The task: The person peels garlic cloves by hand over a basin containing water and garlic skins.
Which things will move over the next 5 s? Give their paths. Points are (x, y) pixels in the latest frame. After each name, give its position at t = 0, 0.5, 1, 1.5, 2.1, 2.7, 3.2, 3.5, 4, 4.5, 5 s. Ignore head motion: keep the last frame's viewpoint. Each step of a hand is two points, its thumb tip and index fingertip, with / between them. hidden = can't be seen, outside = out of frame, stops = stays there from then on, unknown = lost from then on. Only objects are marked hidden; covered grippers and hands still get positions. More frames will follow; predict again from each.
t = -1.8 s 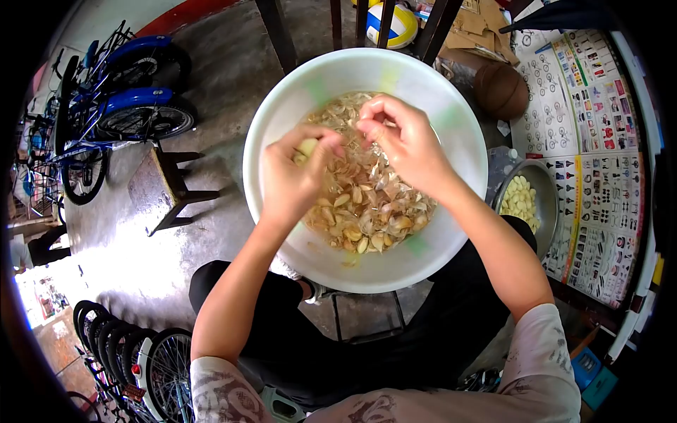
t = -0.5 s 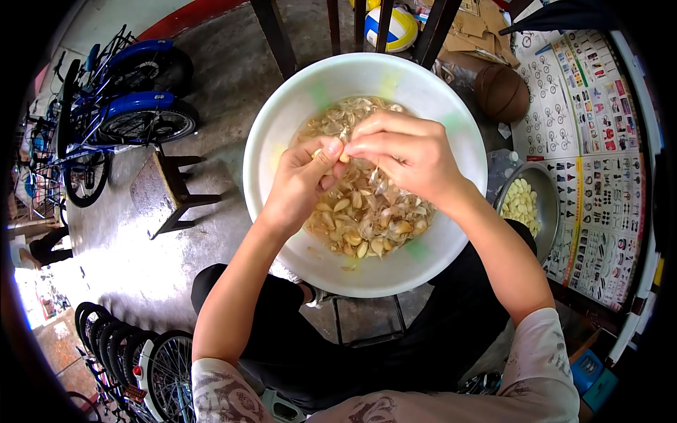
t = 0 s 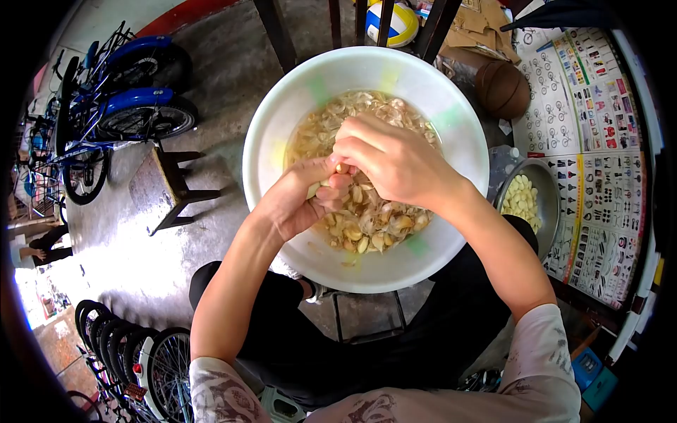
garlic clove: (340, 167) (329, 144) (323, 147) (330, 148) (326, 145) (335, 153) (336, 148) (320, 134) (338, 151) (342, 147) (345, 144)
handful of peeled garlic cloves: (314, 189) (312, 178) (314, 182) (318, 184) (313, 181) (327, 180) (307, 165) (297, 151) hidden hidden hidden
left hand: (339, 155)/(345, 167) (323, 139)/(334, 144) (312, 142)/(331, 150) (318, 143)/(336, 150) (314, 138)/(329, 157) (326, 144)/(346, 167) (337, 155)/(334, 144) (320, 142)/(328, 140) (334, 153)/(330, 144) (343, 152)/(333, 152) (345, 158)/(336, 158)
right hand: (347, 167)/(350, 161) (340, 151)/(326, 137) (332, 154)/(328, 120) (343, 150)/(340, 127) (341, 156)/(339, 139) (347, 151)/(345, 143) (352, 145)/(354, 139) (361, 134)/(351, 124) (351, 152)/(353, 143) (352, 144)/(356, 137) (358, 149)/(359, 144)

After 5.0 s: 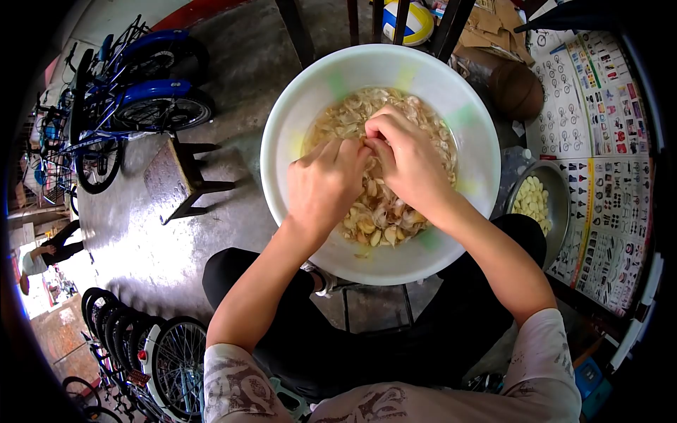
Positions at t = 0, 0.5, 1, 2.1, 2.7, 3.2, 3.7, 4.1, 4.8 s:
garlic clove: (363, 137) (367, 133) (365, 136) (386, 140) (392, 140) (364, 129) stops
handful of peeled garlic cloves: hidden (335, 152) (332, 151) hidden hidden (320, 140) (327, 143) (336, 153) (338, 166)
left hand: (361, 151)/(353, 150) (367, 145)/(368, 134) (366, 145)/(366, 131) (367, 147)/(374, 127) (379, 145)/(386, 131) (355, 133)/(350, 125) (362, 133)/(358, 123) (368, 137)/(363, 125) (360, 140)/(358, 131)
right hand: (375, 142)/(376, 137) (374, 133)/(380, 129) (375, 135)/(382, 127) (394, 126)/(401, 124) (398, 116)/(403, 111) (389, 138)/(378, 124) (383, 137)/(376, 118) (381, 127)/(372, 124) (374, 130)/(369, 131)

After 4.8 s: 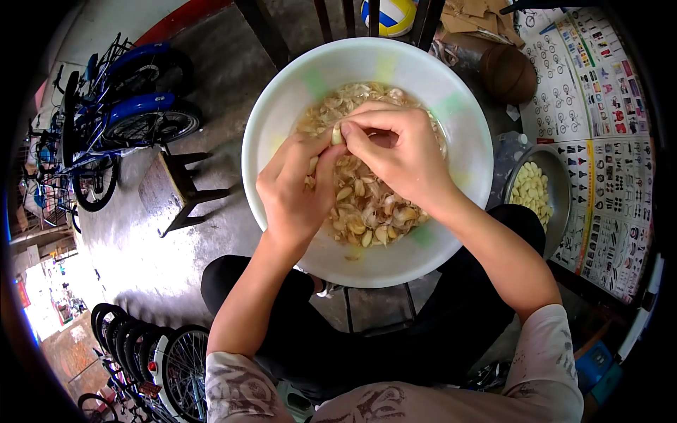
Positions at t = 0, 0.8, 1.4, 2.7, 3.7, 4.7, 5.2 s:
garlic clove: (338, 133) (326, 124) (326, 135) (329, 140) (315, 128) (335, 142) (343, 140)
handful of peeled garlic cloves: (311, 172) (295, 145) (318, 175) (300, 162) (279, 140) (295, 144) (293, 148)
left hand: (333, 143)/(329, 135) (315, 126)/(322, 115) (315, 131)/(329, 123) (331, 148)/(324, 126) (300, 123)/(311, 128) (325, 134)/(334, 139) (338, 149)/(342, 127)
right hand: (345, 131)/(341, 133) (337, 124)/(338, 110) (346, 147)/(347, 145) (345, 132)/(344, 130) (339, 146)/(336, 130) (350, 135)/(349, 124) (358, 129)/(355, 125)

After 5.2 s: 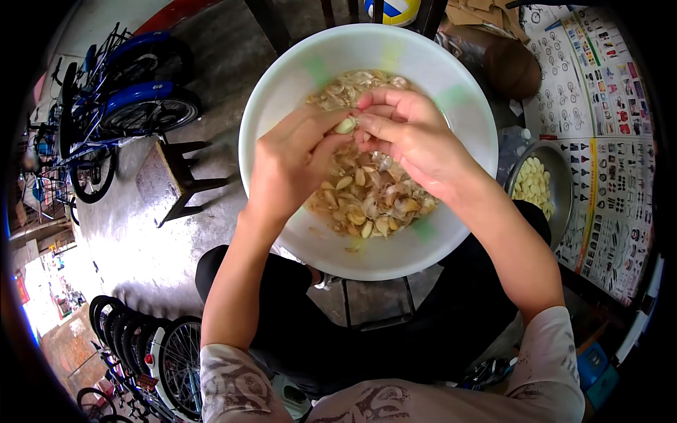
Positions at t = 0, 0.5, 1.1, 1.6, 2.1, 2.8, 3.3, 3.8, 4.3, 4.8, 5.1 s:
garlic clove: (345, 126) (331, 113) (319, 103) (326, 110) (321, 112) (337, 113) (338, 118) (348, 129) stops
handful of peeled garlic cloves: (292, 133) (290, 137) (285, 125) (293, 130) (296, 133) (300, 137) (299, 137) hidden hidden hidden (311, 147)
left hand: (339, 134)/(343, 112) (320, 118)/(324, 112) (307, 107)/(318, 108) (312, 107)/(325, 124) (305, 107)/(318, 128) (331, 121)/(330, 124) (333, 120)/(334, 126) (345, 137)/(338, 127) (347, 135)/(338, 125) (341, 137)/(336, 127) (341, 137)/(335, 132)
right hand: (361, 114)/(357, 110) (349, 121)/(344, 111) (347, 123)/(334, 117) (343, 124)/(347, 116) (342, 120)/(343, 117) (354, 108)/(349, 97) (362, 111)/(350, 102) (357, 117)/(354, 114) (362, 116)/(356, 111) (365, 123)/(354, 117) (367, 120)/(356, 119)

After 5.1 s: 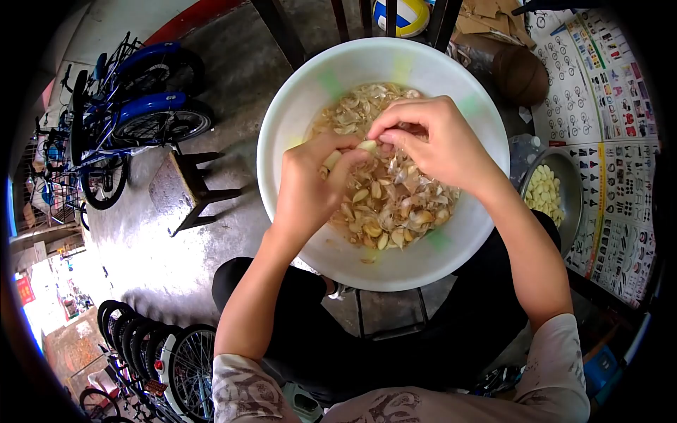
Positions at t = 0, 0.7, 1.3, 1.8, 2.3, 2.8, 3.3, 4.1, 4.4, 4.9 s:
garlic clove: (367, 146) (335, 112) hidden hidden hidden hidden hidden hidden hidden hidden
handful of peeled garlic cloves: (330, 162) (321, 145) (272, 122) (289, 135) hidden hidden hidden hidden (345, 184) (345, 183)
garlic clove: hidden hidden hidden hidden (369, 145) (360, 137) (364, 146) (365, 157) (364, 160) (365, 168)
left hand: (360, 152)/(354, 147) (322, 111)/(342, 104) (262, 87)/(277, 99) (311, 121)/(319, 129) (353, 156)/(353, 144) (357, 145)/(360, 134) (364, 150)/(370, 155) (356, 149)/(380, 166) (359, 150)/(382, 173) (364, 157)/(378, 174)
right hand: (385, 136)/(374, 134) (383, 148)/(378, 146) (367, 190)/(357, 189) (384, 166)/(377, 151) (371, 146)/(367, 138) (372, 139)/(371, 129) (378, 139)/(377, 132) (386, 158)/(388, 154) (384, 157)/(387, 154) (388, 159)/(380, 152)

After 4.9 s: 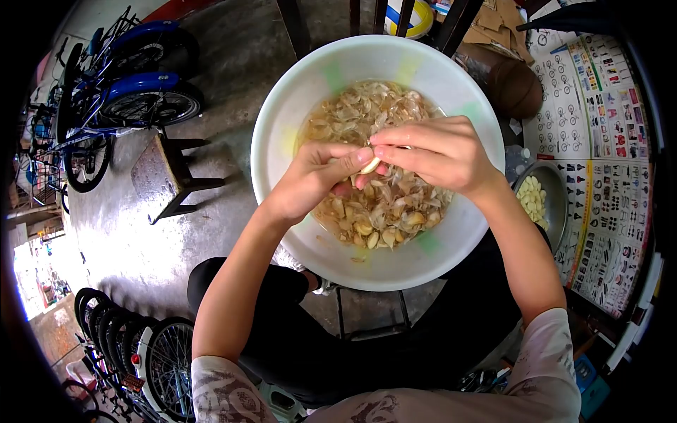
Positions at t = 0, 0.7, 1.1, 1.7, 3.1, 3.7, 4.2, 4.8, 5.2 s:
handful of peeled garlic cloves: (349, 177) (350, 176) (329, 153) (339, 149) (333, 157) (335, 157) (337, 156) (329, 153) (323, 146)
garlic clove: (370, 164) (373, 153) (360, 130) (370, 136) (370, 138) (370, 143) (375, 134) (356, 134) (348, 124)
left hand: (371, 153)/(381, 172) (368, 143)/(386, 167) (360, 135)/(372, 141) (372, 145)/(361, 137) (368, 151)/(366, 134) (366, 152)/(361, 142) (376, 147)/(374, 134) (353, 134)/(359, 140) (340, 123)/(355, 120)
right hand: (395, 157)/(389, 149) (388, 154)/(392, 147) (390, 144)/(396, 139) (378, 145)/(377, 129) (383, 139)/(382, 133) (384, 140)/(386, 133) (388, 137)/(388, 131) (387, 152)/(379, 147) (386, 158)/(380, 132)

